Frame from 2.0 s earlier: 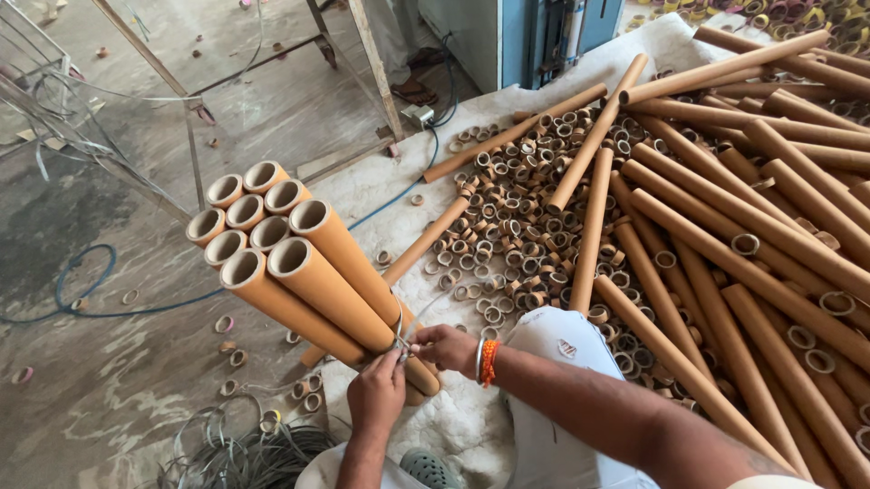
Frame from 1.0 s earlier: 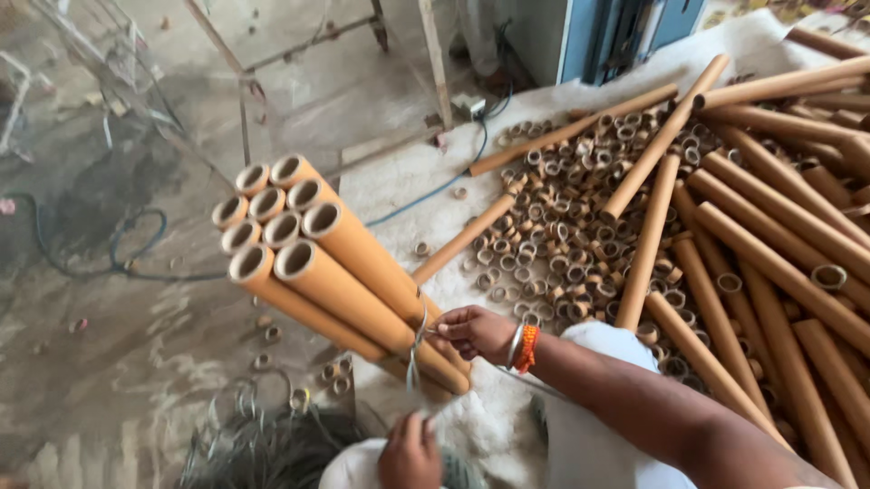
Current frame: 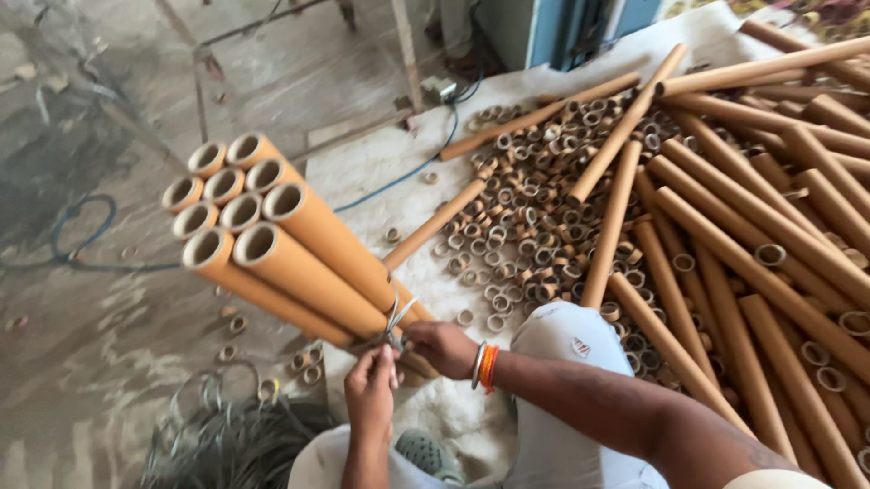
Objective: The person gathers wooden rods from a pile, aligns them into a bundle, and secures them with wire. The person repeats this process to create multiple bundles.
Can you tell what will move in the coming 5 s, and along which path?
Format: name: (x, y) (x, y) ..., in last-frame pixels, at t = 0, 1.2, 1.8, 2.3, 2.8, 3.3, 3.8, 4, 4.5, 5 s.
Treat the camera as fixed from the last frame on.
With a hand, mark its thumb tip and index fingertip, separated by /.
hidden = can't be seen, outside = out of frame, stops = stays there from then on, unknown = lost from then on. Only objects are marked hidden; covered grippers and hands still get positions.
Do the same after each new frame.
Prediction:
bundle of brown cardboard tubes: (319, 265) (316, 270) (306, 258) (308, 258) (301, 292) (324, 268) (339, 268) (335, 277) (299, 336) outside
grey tying strap: (393, 330) (388, 324) (390, 316) (393, 330) (388, 345) (388, 340) (388, 340) (388, 340) (378, 331) outside
left hand: (386, 348)/(398, 352) (395, 350)/(394, 341) (410, 349)/(399, 318) (404, 373)/(391, 379) (361, 397)/(348, 409) (305, 220)/(255, 165) (332, 262)/(307, 198) (270, 312)/(209, 234) (362, 409)/(272, 399) (259, 454)/(233, 420)
right hand: (410, 351)/(407, 345) (408, 342)/(415, 344) (415, 322)/(419, 337) (416, 365)/(416, 355) (429, 311)/(439, 307) (444, 312)/(448, 311) (407, 277)/(398, 276) (402, 288)/(396, 272) (347, 331)/(337, 285) outside

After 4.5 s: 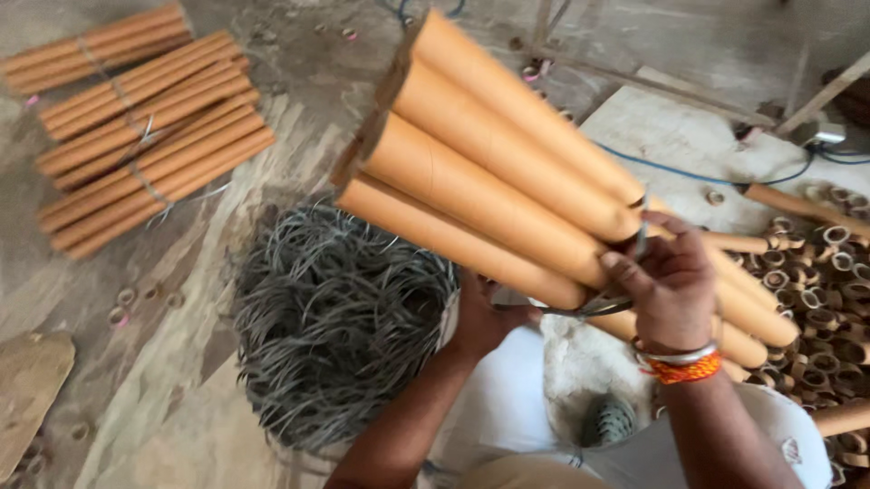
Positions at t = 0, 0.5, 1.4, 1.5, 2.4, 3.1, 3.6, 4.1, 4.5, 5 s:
bundle of brown cardboard tubes: (544, 217) (369, 238) (100, 25) (100, 25) hidden hidden hidden hidden hidden hidden
grey tying strap: (618, 278) (383, 245) (88, 32) (88, 32) hidden hidden hidden hidden hidden hidden
brown cardboard tube: outside outside outside outside outside outside outside (736, 163) (628, 196) (614, 174)
left hand: (539, 314)/(484, 239) (468, 268)/(454, 225) (579, 225)/(581, 227) (630, 295)/(627, 291) (548, 350)/(547, 334) (562, 355)/(560, 340) (588, 334)/(591, 312) (570, 305)/(567, 293) (550, 318)/(540, 318) (536, 315)/(517, 273)
right hand: (611, 257)/(642, 217) (465, 459)/(437, 415) (606, 367)/(598, 321) (615, 367)/(610, 325) (692, 440)/(715, 448) outside (806, 293)/(845, 284) (584, 212)/(610, 202) (542, 295)/(553, 288) (541, 306)/(554, 294)

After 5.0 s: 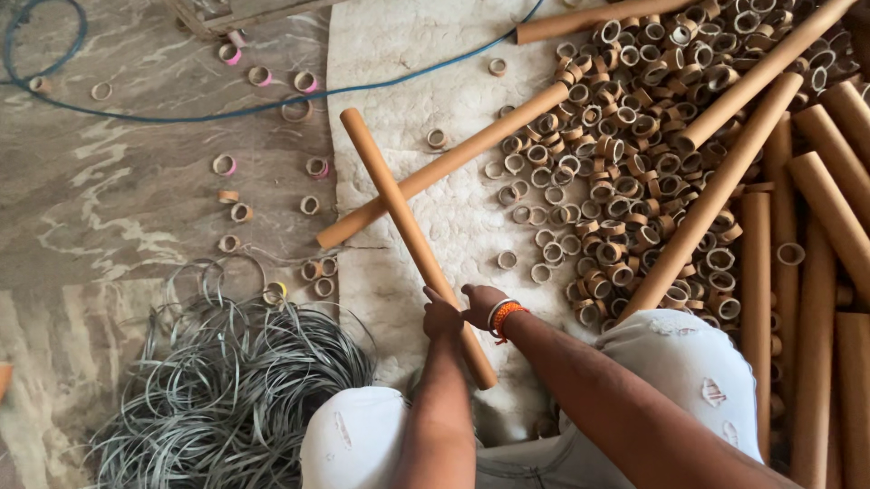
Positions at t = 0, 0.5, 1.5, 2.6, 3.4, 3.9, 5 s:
brown cardboard tube: (419, 249) (404, 238) (427, 234) (423, 236) (420, 221) (424, 230) (440, 224)
brown cardboard tube: (711, 197) (711, 197) (675, 182) (457, 235) (442, 220) (456, 217) (456, 217)
brown cardboard tube: hidden hidden hidden hidden (772, 179) (772, 179) (769, 161)
left hand: (465, 311)/(421, 286) (451, 321)/(437, 289) (479, 322)/(464, 297) (468, 312)/(442, 294) (461, 298)/(435, 282) (469, 298)/(436, 273) (494, 326)/(485, 310)
right hand: (462, 316)/(465, 290) (511, 175)/(516, 158) (604, 247)/(601, 244) (473, 301)/(481, 290) (475, 299)/(479, 283) (471, 224)/(481, 211) (647, 222)/(657, 203)

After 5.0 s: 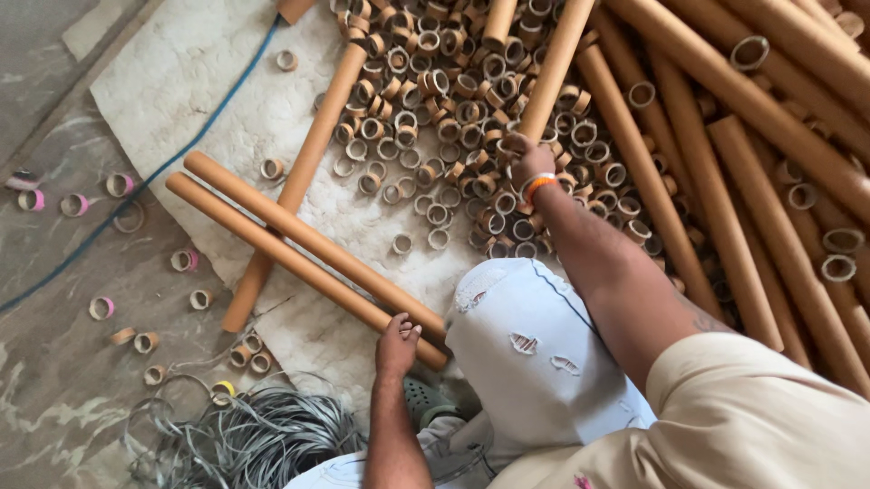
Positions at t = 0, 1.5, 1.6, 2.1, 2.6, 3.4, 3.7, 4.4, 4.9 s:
brown cardboard tube: (307, 270) (319, 286) stops
brown cardboard tube: (560, 54) (661, 267) (709, 243) outside (862, 259) (846, 250) (828, 292) (840, 322) (714, 424)
left hand: (418, 329)/(406, 315) (503, 394)/(497, 316) (524, 392)/(528, 314) (828, 370)/(827, 271) outside (759, 348)/(752, 318) (728, 363)/(725, 340) (646, 414)/(643, 388) (485, 429)/(486, 400)
right hand: (509, 156)/(508, 133) (572, 152)/(656, 92) (659, 98)/(688, 55) (776, 147)/(846, 128) (690, 181)/(735, 163) (760, 157)/(783, 140) (685, 196)/(716, 166) (691, 221)/(707, 206) (615, 277)/(622, 254)

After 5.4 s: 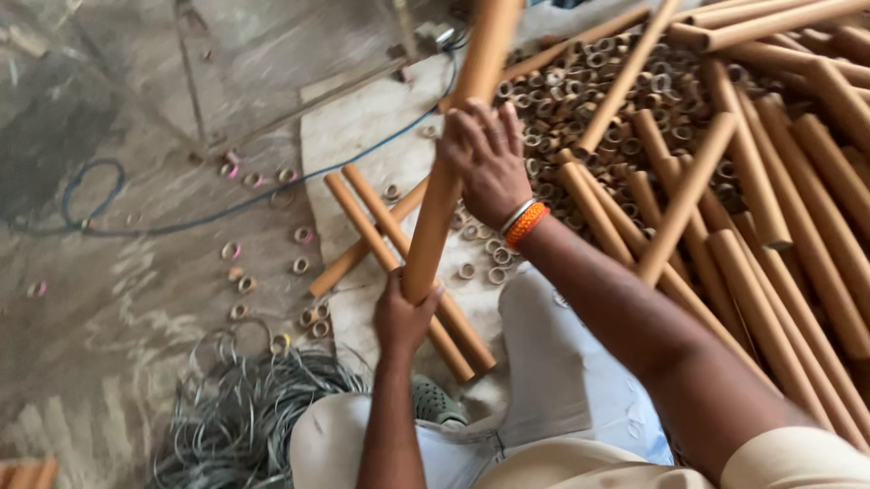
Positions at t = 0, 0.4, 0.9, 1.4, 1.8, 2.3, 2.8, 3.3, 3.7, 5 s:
brown cardboard tube: (459, 136) (376, 258) (377, 273) (383, 275) (385, 287) (408, 285) (399, 292) (403, 289) (389, 280) (391, 278)
brown cardboard tube: (687, 200) (687, 200) (687, 200) (687, 200) (687, 200) (687, 200) (659, 239) (669, 118) (487, 98) (422, 239)
left hand: (441, 290)/(411, 270) (418, 315)/(402, 322) (440, 339)/(422, 344) (445, 343)/(425, 342) (449, 343)/(428, 335) (465, 339)/(444, 325) (469, 335)/(451, 324) (467, 326)/(453, 315) (405, 278)/(411, 279) (421, 316)/(401, 310)
right hand: (471, 175)/(450, 149) (410, 335)/(416, 313) (416, 353)/(416, 329) (416, 351)/(421, 335) (414, 358)/(418, 337) (555, 225)/(575, 205) (608, 301)/(638, 320) (602, 242)/(625, 229) (443, 195)/(460, 176) (438, 356)/(437, 344)

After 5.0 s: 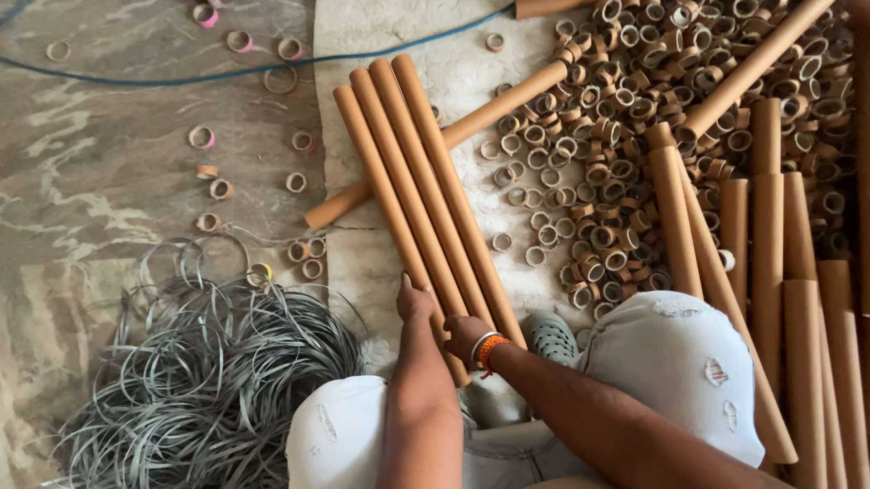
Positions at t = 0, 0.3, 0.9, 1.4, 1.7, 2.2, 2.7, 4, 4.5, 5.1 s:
brown cardboard tube: (401, 235) (394, 226) (394, 232) (399, 232) (399, 233) (392, 235) (391, 241) (387, 211) stops
brown cardboard tube: (687, 278) (687, 278) (687, 278) (687, 278) (684, 309) (637, 316) (598, 131) (411, 209) (405, 203) (402, 206)
left hand: (428, 287)/(404, 273) (427, 281)/(399, 266) (445, 277)/(435, 271) (469, 307)/(460, 293) (468, 307)/(459, 294) (468, 308)/(457, 294) (485, 294)/(472, 273) (436, 296)/(421, 293) (437, 293)/(425, 302) (446, 310)/(424, 309)
right hand: (446, 345)/(446, 328) (447, 346)/(448, 330) (437, 293)/(439, 284) (606, 206)/(612, 186) (675, 360)/(699, 352) (644, 357)/(662, 341) (589, 190)/(603, 171) (437, 307)/(447, 280) (441, 309)/(446, 283) (441, 297)/(444, 272)

